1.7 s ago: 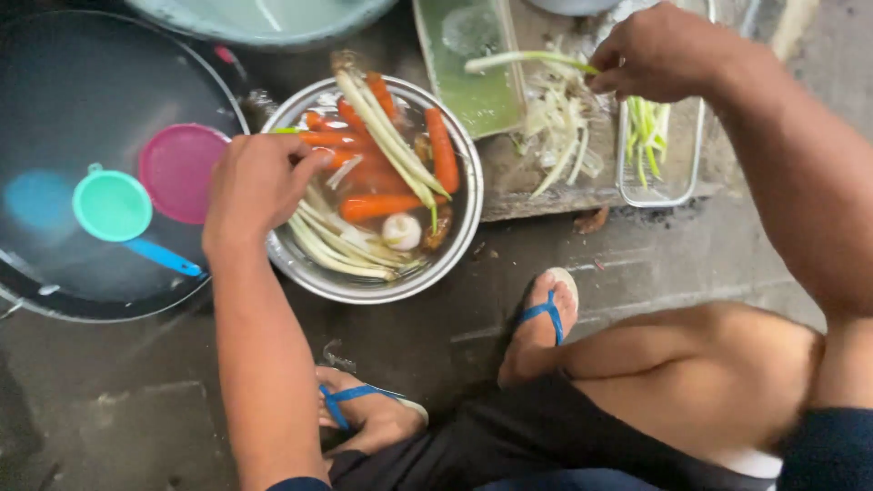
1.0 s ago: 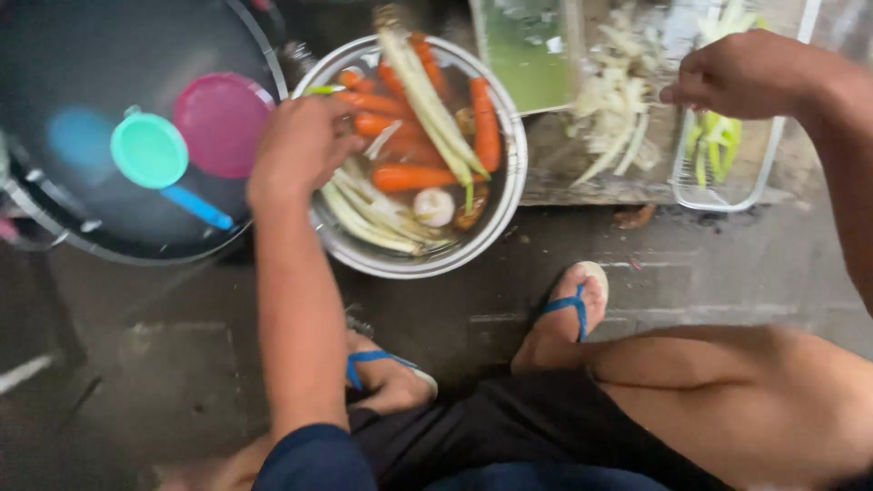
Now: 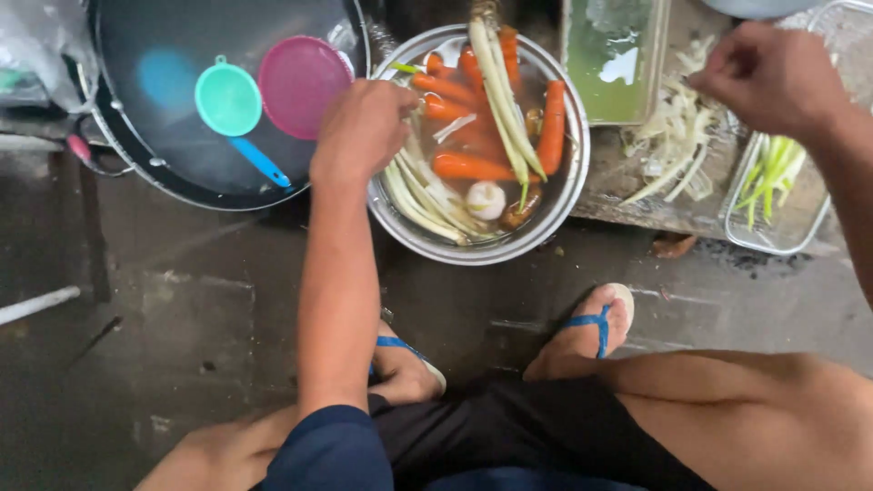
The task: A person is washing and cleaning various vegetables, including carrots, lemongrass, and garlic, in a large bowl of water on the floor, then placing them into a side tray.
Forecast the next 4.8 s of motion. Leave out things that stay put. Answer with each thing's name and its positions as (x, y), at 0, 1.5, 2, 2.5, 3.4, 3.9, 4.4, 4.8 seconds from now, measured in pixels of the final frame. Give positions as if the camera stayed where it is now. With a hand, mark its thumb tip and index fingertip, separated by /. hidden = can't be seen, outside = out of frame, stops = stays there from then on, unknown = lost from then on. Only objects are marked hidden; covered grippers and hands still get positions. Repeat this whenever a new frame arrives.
bunch of pale stalks with roots: (502, 102) (515, 131) (515, 128) (495, 109) (434, 62) (444, 38) stops
thick cream-colored stalk: hidden hidden hidden hidden (573, 41) (564, 35) (584, 23) outside
left hand: (391, 124)/(408, 122) (520, 97)/(509, 46) (531, 86)/(522, 32) (508, 75)/(509, 30) (530, 130)/(536, 125) (539, 101)/(535, 113) (524, 120)/(536, 115) (531, 89)/(532, 101)
right hand: (699, 82)/(713, 85) (533, 145)/(539, 105) (537, 104)/(556, 55) (544, 100)/(543, 48) (592, 21)/outside (542, 118)/(534, 92) (533, 124)/(535, 77) (547, 99)/(546, 46)

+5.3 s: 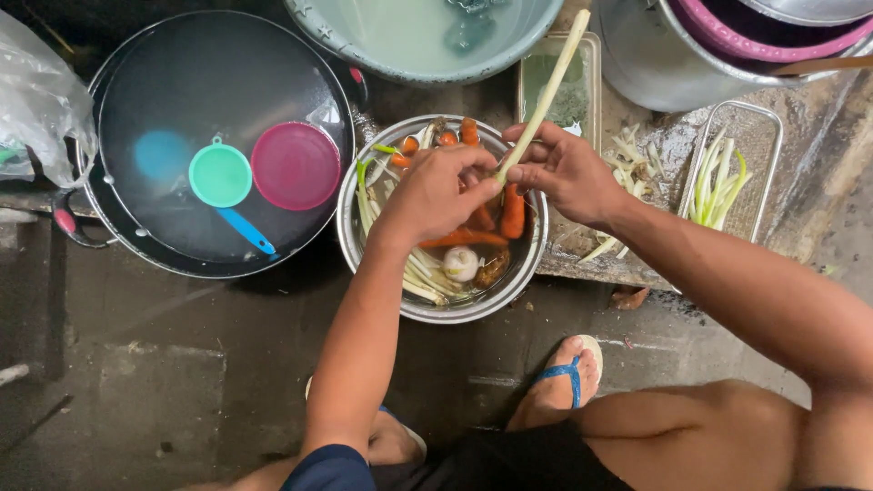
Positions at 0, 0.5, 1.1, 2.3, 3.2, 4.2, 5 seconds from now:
thick cream-colored stalk: (543, 102) (545, 93) (527, 106) (493, 136) (522, 165) hidden (509, 195)
left hand: (492, 180)/(493, 173) (500, 168)/(497, 183) (513, 187)/(513, 168) (469, 158)/(457, 169) (370, 191)/(377, 180) (455, 217)/(446, 220) (487, 202)/(461, 218)
right hand: (510, 176)/(505, 134) (518, 171)/(511, 135) (510, 175)/(502, 148) (519, 190)/(506, 174) (557, 203)/(545, 204) (480, 204)/(477, 186) (536, 196)/(560, 201)

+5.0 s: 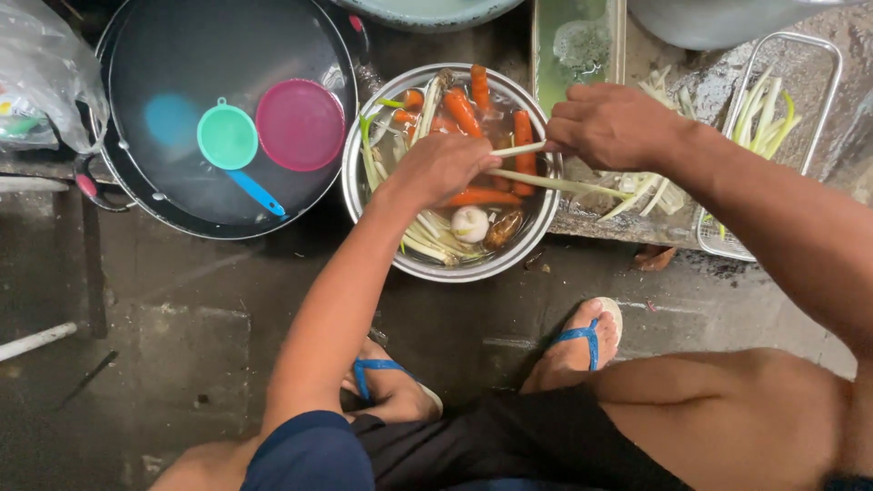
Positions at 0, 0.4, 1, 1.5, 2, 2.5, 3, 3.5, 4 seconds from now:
thick cream-colored stalk: (521, 150) (532, 146) (523, 148) (520, 141) (608, 92) (634, 192) (689, 407) (801, 152) hidden
long pale green stalk: (557, 184) (557, 184) (557, 184) (557, 184) (557, 184) (557, 184) (557, 184) (557, 184) (557, 149)
left hand: (497, 158)/(471, 176) (482, 154)/(462, 171) (516, 152)/(510, 147) (519, 147)/(518, 163) (476, 152)/(493, 118) (475, 170)/(457, 167) (485, 178)/(461, 168) (500, 182)/(484, 172) (509, 170)/(496, 174)
right hand: (550, 149)/(576, 154) (574, 158)/(585, 146) (526, 159)/(545, 161) (523, 156)/(546, 160) (619, 93)/(585, 99) (571, 216)/(565, 211) (544, 386)/(566, 344) (782, 119)/(775, 119) (547, 175)/(552, 146)

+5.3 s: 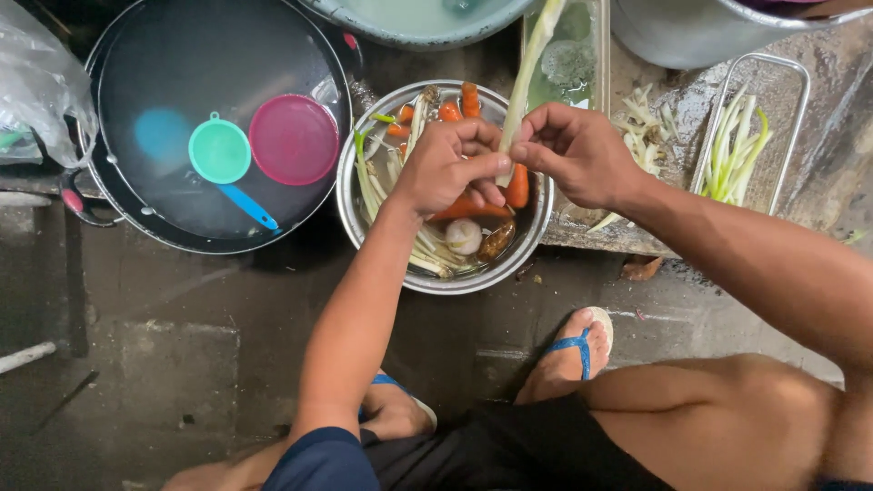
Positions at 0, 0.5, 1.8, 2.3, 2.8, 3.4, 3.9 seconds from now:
long pale green stalk: (525, 82) (547, 82) (425, 70) (484, 144) (495, 139) (472, 168) (597, 128)
translucent outer stalk peel: hidden hidden (523, 119) (652, 121) (680, 169) stops
left hand: (510, 163)/(509, 156) (525, 156)/(518, 145) (450, 106)/(443, 108) (440, 197)/(445, 202) (447, 172)/(448, 184) (424, 185)/(423, 196) (509, 154)/(486, 166)
right hand: (510, 156)/(515, 142) (507, 158)/(520, 145) (560, 155)/(556, 142) (685, 106)/(683, 119) (534, 188)/(528, 166) (502, 226)/(480, 191) (579, 149)/(584, 140)

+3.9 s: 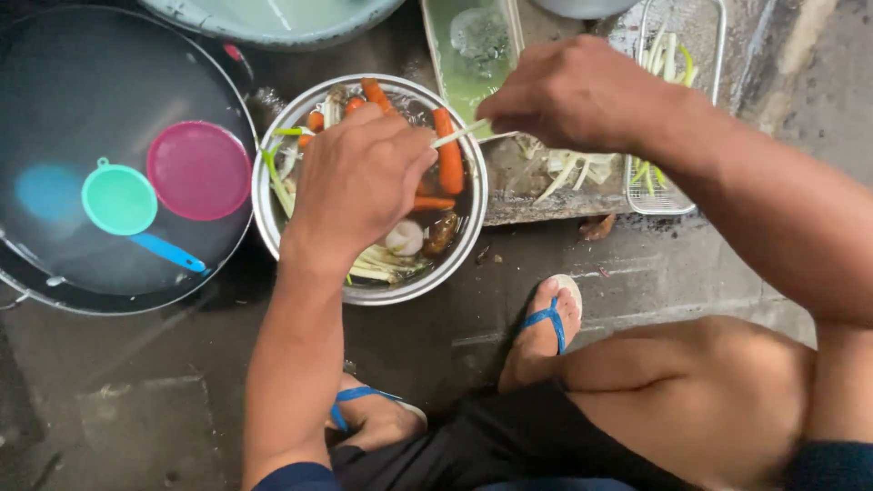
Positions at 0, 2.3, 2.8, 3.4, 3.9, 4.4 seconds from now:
bunch of pale stalks with roots: (322, 149) (322, 149) (309, 173) (319, 146) (314, 150) (307, 146)
straight yellowish stalk: hidden hidden hidden hidden (364, 112) (355, 82)
right hand: (495, 132)/(499, 122) (625, 93)/(598, 85) (383, 156)/(338, 132) (398, 160)/(416, 150) (398, 161)/(407, 161) (392, 155)/(395, 154)

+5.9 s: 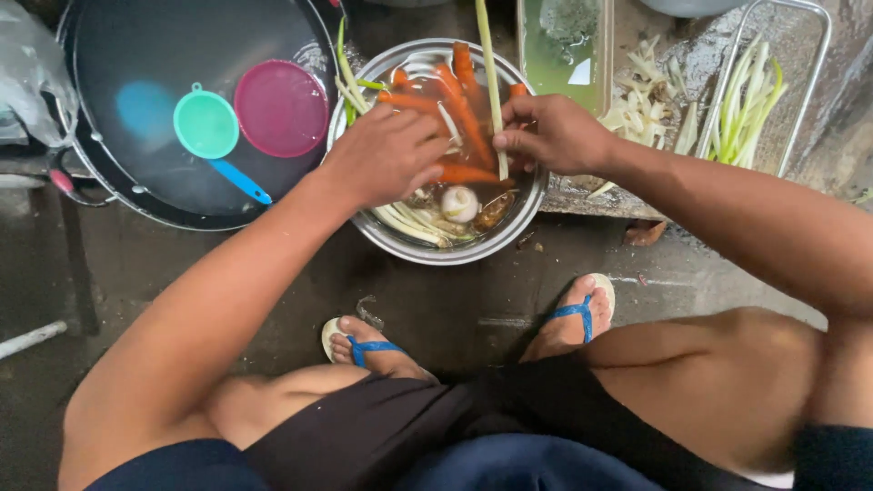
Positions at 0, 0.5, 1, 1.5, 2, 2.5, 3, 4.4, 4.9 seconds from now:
straight yellowish stalk: (492, 85) (476, 101) (459, 120) (468, 129) (464, 105) (468, 114) (468, 114) (461, 117) (465, 80)
left hand: (440, 170)/(434, 146) (417, 121)/(424, 121) (411, 131)/(390, 136) (464, 132)/(444, 149) (400, 102)/(406, 115) (449, 121)/(445, 128) (428, 129)/(429, 141) (451, 110)/(459, 97) (473, 98)/(476, 94)
right hand: (497, 141)/(506, 143) (464, 142)/(467, 114) (506, 131)/(511, 117) (481, 139)/(487, 134) (528, 101)/(533, 97) (518, 113)/(524, 112) (525, 108)/(531, 106) (485, 125)/(469, 116) (484, 98)/(491, 107)

